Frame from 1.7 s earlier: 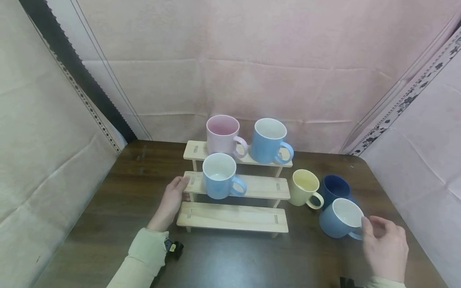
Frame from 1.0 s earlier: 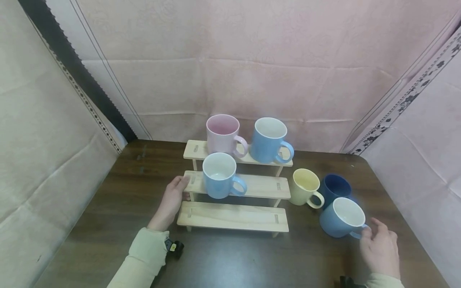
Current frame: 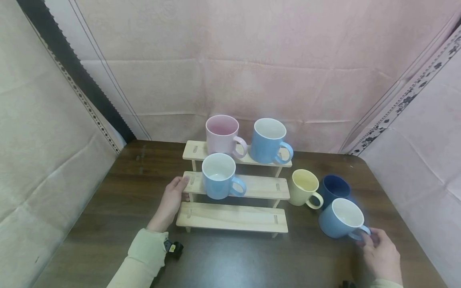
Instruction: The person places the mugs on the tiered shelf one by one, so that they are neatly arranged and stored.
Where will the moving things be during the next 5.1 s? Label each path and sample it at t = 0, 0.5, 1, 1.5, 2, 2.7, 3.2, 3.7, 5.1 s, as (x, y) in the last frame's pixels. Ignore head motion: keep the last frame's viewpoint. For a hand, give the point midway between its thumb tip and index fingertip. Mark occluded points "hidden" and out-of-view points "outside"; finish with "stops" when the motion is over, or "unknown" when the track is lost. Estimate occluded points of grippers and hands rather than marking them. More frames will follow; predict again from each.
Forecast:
light blue mug: (341, 218) (341, 218) (341, 219) (342, 218) (343, 216) (339, 208) (329, 200) (311, 194) (275, 182)
right hand: (365, 230) (363, 231) (364, 232) (367, 234) (368, 232) (364, 228) (353, 219) (334, 212) (295, 194)

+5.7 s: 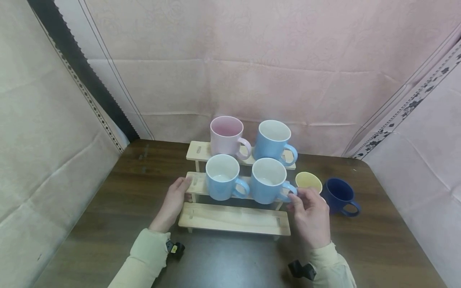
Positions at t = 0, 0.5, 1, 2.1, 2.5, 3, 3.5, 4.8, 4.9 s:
pale yellow mug: (308, 183) (308, 183) (308, 183) (308, 183) (308, 183) (308, 183) (310, 193) stops
right hand: (288, 194) (285, 193) (284, 192) (294, 201) (309, 201) (316, 203) (320, 202) (317, 207) (318, 207)

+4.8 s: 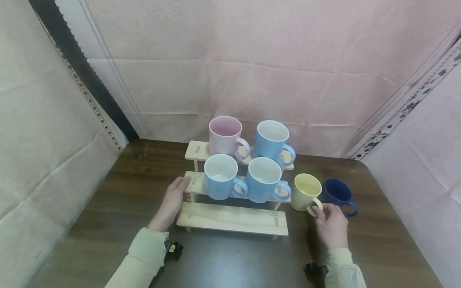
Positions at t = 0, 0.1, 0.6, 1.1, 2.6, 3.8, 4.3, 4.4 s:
pale yellow mug: (306, 193) (306, 193) (312, 194) (317, 197) (305, 219) (242, 222) (226, 219) (224, 219)
right hand: (315, 207) (316, 207) (325, 210) (333, 215) (329, 239) (263, 233) (246, 231) (244, 231)

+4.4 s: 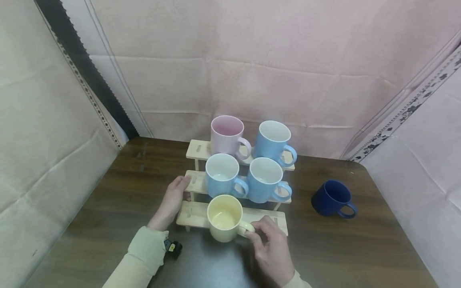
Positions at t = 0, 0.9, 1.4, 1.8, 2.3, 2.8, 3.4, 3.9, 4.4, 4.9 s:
right hand: (244, 231) (238, 232) (239, 232) (241, 236) (270, 231) (331, 209) (352, 206) (351, 207) (350, 213) (345, 218)

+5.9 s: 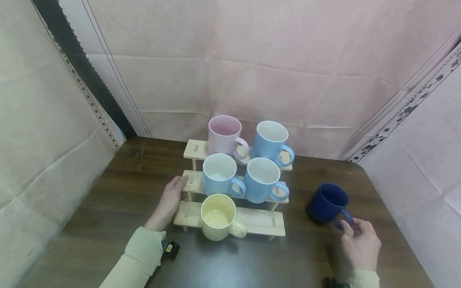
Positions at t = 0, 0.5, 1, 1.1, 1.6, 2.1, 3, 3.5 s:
navy blue mug: (328, 203) (331, 206) (322, 216) (319, 218) (299, 222) (280, 221) (265, 220) (265, 220)
right hand: (344, 221) (349, 227) (342, 237) (340, 238) (322, 240) (301, 236) (285, 232) (284, 232)

